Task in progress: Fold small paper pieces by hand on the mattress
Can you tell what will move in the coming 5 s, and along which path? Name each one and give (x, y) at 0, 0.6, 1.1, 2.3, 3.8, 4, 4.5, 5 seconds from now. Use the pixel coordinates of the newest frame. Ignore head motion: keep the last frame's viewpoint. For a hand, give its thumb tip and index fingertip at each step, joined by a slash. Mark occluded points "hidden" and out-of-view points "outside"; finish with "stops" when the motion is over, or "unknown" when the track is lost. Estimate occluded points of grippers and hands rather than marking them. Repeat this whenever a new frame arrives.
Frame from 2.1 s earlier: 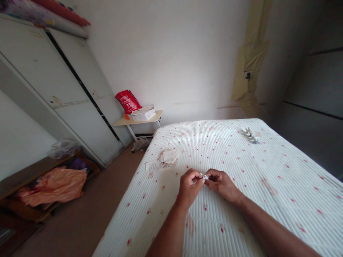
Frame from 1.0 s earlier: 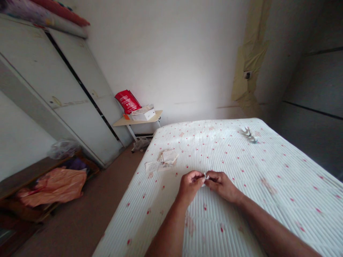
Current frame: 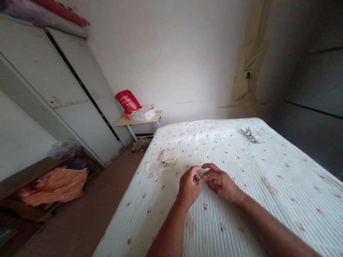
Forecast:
left hand: (197, 181)/(202, 170) (200, 181)/(202, 170) (199, 179)/(197, 167) (203, 180)/(198, 168) (199, 174)/(191, 165) (200, 175)/(192, 165) (202, 179)/(199, 168) (201, 182)/(204, 178)
right hand: (209, 182)/(203, 180) (208, 180)/(206, 181) (209, 177)/(208, 173) (205, 176)/(207, 175) (205, 171)/(205, 173) (203, 174)/(205, 173) (204, 178)/(205, 171) (211, 180)/(206, 177)

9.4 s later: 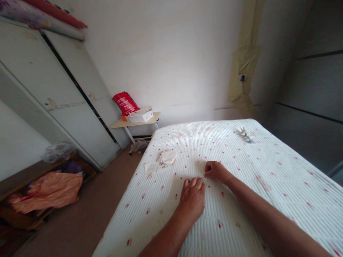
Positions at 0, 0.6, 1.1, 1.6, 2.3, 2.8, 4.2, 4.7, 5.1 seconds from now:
small folded white paper: (204, 178) (204, 180) (202, 180) (202, 179) (200, 182) (198, 181) (199, 175) stops
left hand: (201, 194)/(206, 185) (202, 193)/(206, 185) (201, 196)/(206, 187) (201, 198)/(206, 185) (195, 188)/(202, 181) (195, 186)/(200, 181) (198, 175)/(196, 180) (199, 172)/(198, 178) (200, 173)/(200, 175)
right hand: (208, 174)/(207, 174) (209, 177)/(206, 175) (207, 178)/(205, 174) (207, 179)/(205, 175) (206, 181)/(204, 183) (204, 180)/(201, 181) (201, 175)/(203, 179) stops

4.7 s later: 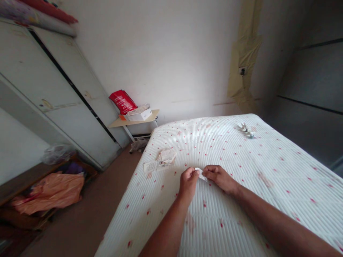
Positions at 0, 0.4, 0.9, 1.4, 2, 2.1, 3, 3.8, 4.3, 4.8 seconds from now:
left hand: (199, 171)/(198, 176) (200, 172)/(200, 173) (200, 176)/(199, 172) (199, 176)/(199, 175) (198, 172)/(194, 169) (197, 172)/(194, 169) (198, 172)/(195, 170) (196, 173)/(193, 168) (195, 173)/(192, 167) (197, 174)/(195, 172)
right hand: (202, 173)/(206, 178) (202, 171)/(204, 176) (203, 171)/(206, 172) (202, 173)/(205, 173) (202, 171)/(202, 172) (201, 174)/(201, 175) (203, 177)/(201, 172) (201, 177)/(201, 169) (202, 182)/(199, 173) (203, 177)/(200, 175)

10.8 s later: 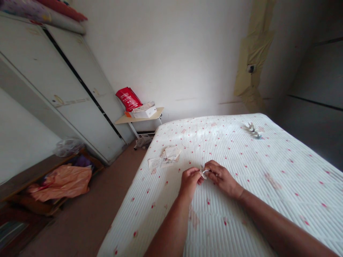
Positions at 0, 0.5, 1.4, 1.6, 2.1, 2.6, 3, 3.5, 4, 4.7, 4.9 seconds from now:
left hand: (202, 172)/(204, 176) (208, 176)/(204, 177) (204, 176)/(202, 179) (203, 175)/(203, 178) (203, 176)/(203, 178) (203, 177)/(202, 179) (203, 179)/(203, 179) (202, 173)/(204, 179) (201, 176)/(202, 181) stops

